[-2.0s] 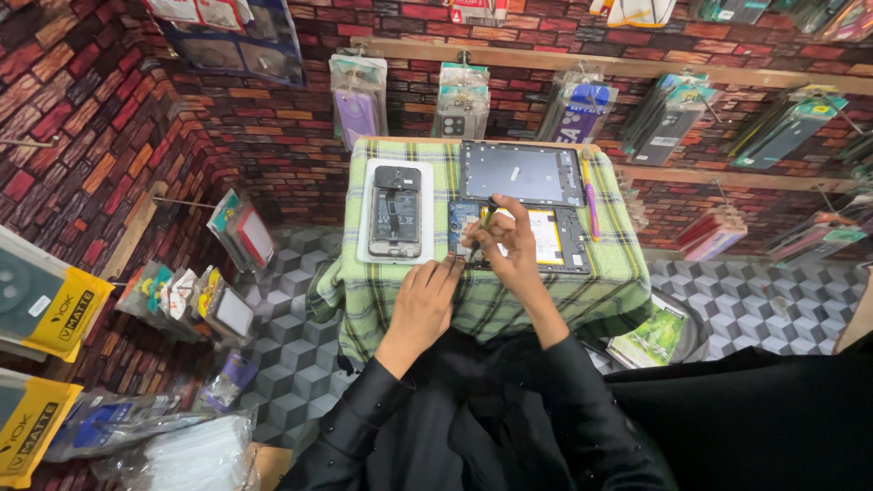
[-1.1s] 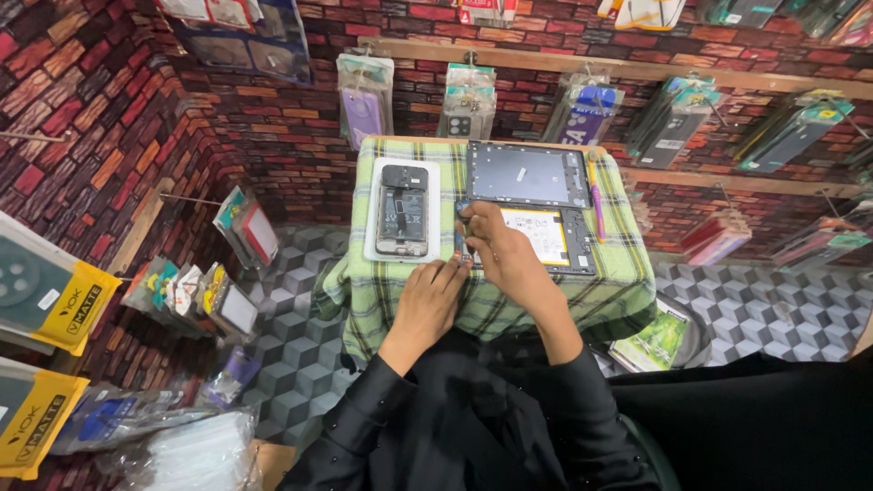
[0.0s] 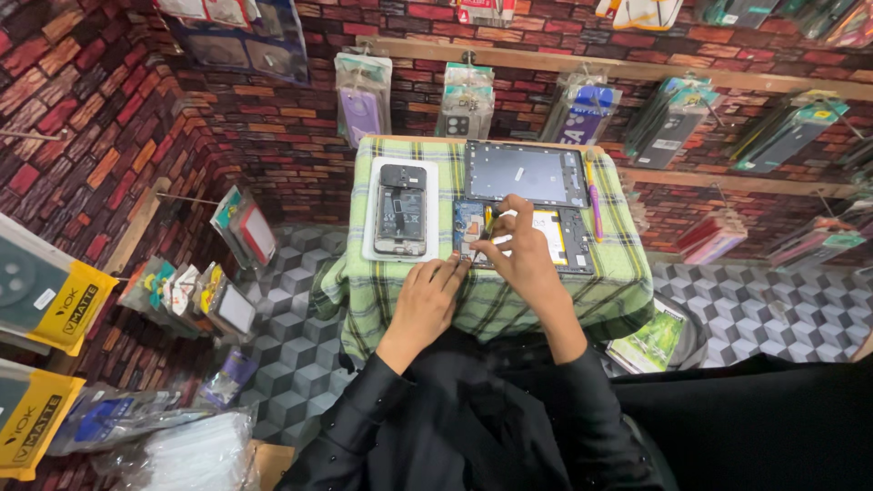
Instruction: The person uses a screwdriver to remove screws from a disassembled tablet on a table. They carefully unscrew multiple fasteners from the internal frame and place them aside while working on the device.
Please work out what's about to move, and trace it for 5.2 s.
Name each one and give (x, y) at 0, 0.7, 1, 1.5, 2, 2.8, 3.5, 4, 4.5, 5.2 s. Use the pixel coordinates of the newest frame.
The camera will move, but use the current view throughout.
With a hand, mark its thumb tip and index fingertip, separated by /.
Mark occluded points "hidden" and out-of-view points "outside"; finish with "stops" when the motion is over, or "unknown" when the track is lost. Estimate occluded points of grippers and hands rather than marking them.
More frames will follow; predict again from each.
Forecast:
green and black precision screwdriver: (487, 229) (493, 231) (494, 231) (573, 179) (574, 176) (537, 174) (496, 192) (478, 208) stops
right hand: (476, 242)/(502, 202) (475, 246)/(513, 207) (482, 246)/(512, 207) (554, 186)/(603, 160) (560, 179)/(611, 158) (520, 183)/(564, 154) (495, 204)/(519, 160) (478, 232)/(486, 182) stops

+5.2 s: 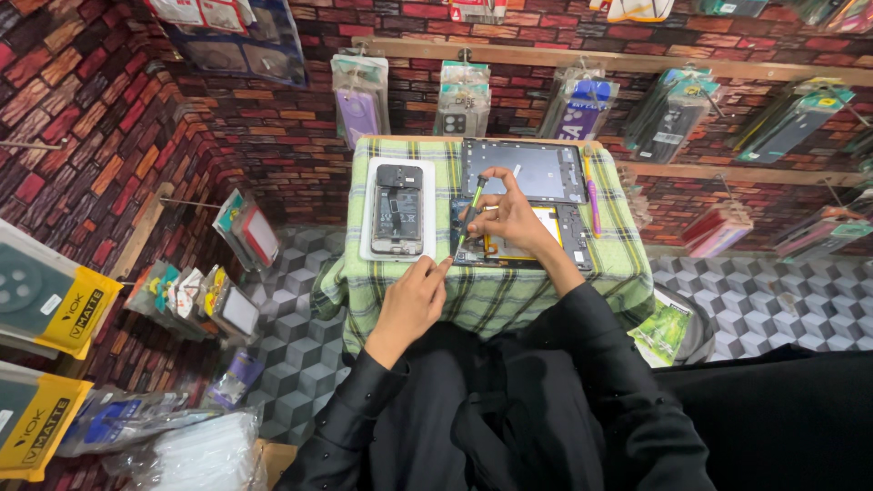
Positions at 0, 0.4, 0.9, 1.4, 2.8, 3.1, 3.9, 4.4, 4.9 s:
right hand: (474, 225)/(482, 178) (474, 226)/(482, 179) (476, 225)/(483, 179) (475, 227)/(484, 179) (476, 231)/(498, 182) (482, 229)/(504, 182) (475, 238)/(495, 186) stops

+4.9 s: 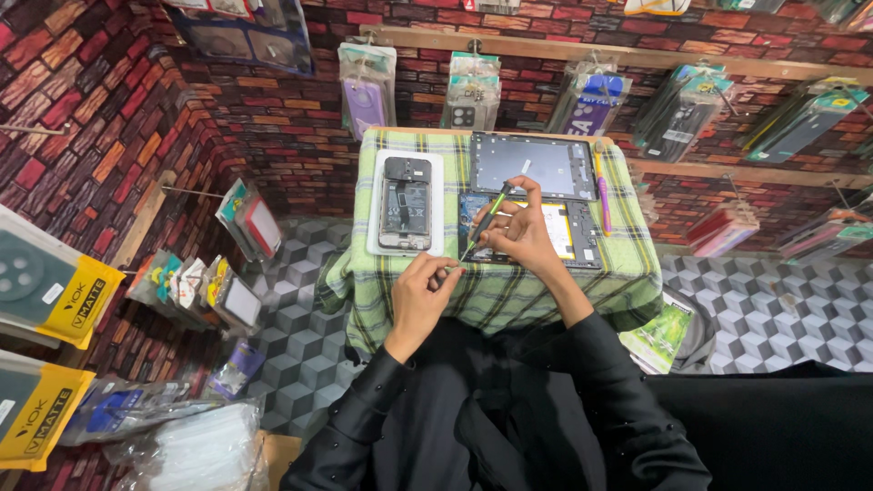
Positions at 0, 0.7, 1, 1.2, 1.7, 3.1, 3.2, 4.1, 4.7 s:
green and black precision screwdriver: (490, 214) (492, 212) (490, 212) (489, 213) (477, 215) (463, 227) (465, 230) (473, 219) (478, 222)
right hand: (486, 235)/(508, 182) (484, 233)/(508, 181) (482, 235)/(506, 183) (482, 235)/(503, 184) (470, 227)/(490, 187) (457, 242)/(471, 208) (448, 245)/(473, 208) (462, 239)/(487, 198) (460, 237)/(496, 198)

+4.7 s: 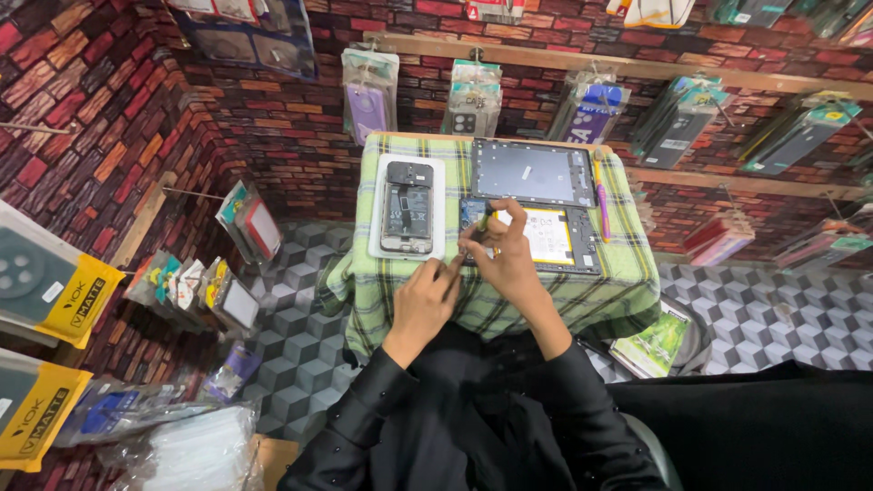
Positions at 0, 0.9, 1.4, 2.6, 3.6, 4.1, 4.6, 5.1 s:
green and black precision screwdriver: (482, 226) (646, 181) (594, 163) (541, 168) (502, 170) (504, 171) stops
right hand: (463, 241)/(499, 202) (620, 186)/(678, 164) (578, 170)/(631, 146) (526, 178)/(568, 144) (493, 181)/(526, 145) (492, 182)/(527, 147) (494, 183)/(529, 150) (497, 183)/(535, 147)

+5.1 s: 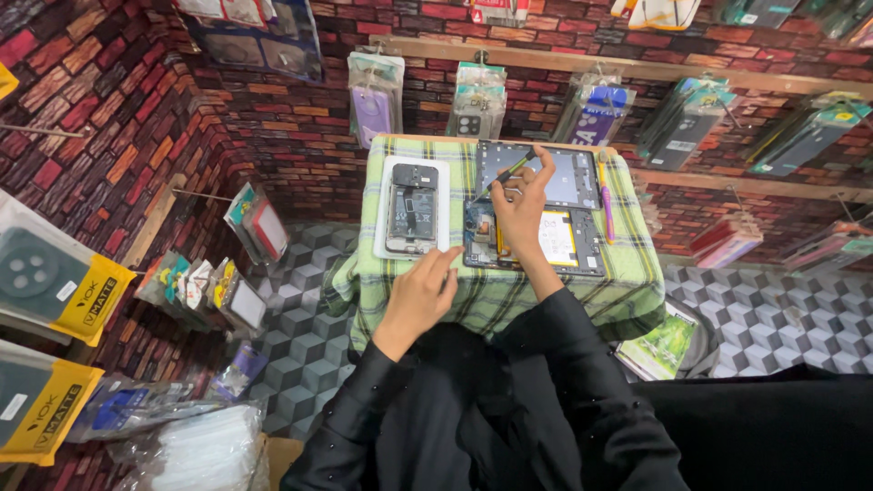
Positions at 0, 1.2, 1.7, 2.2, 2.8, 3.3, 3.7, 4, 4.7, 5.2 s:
left hand: (454, 271)/(461, 247) (468, 219)/(466, 201) stops

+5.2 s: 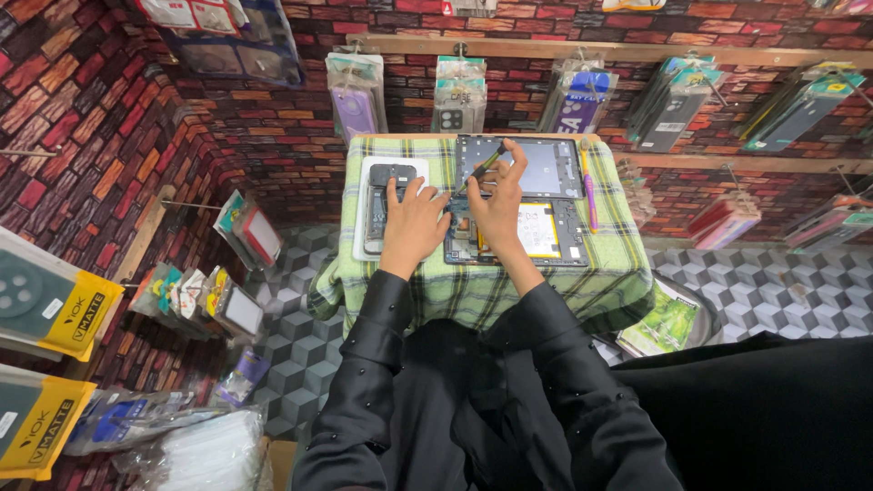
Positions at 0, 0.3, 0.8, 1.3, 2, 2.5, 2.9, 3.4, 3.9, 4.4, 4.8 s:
green and black precision screwdriver: (484, 165) (479, 165) (464, 161) (461, 154) (467, 156) (479, 160) (478, 158) (503, 155) (506, 153) (505, 166) (504, 167)
right hand: (472, 178)/(505, 141) (467, 180)/(499, 140) (457, 179)/(472, 134) (453, 166)/(467, 132) (454, 173)/(478, 133) (462, 175)/(491, 138) (465, 178)/(494, 136) (488, 166)/(526, 130) (487, 167)/(526, 130) (486, 180)/(523, 141) (486, 179)/(521, 141)

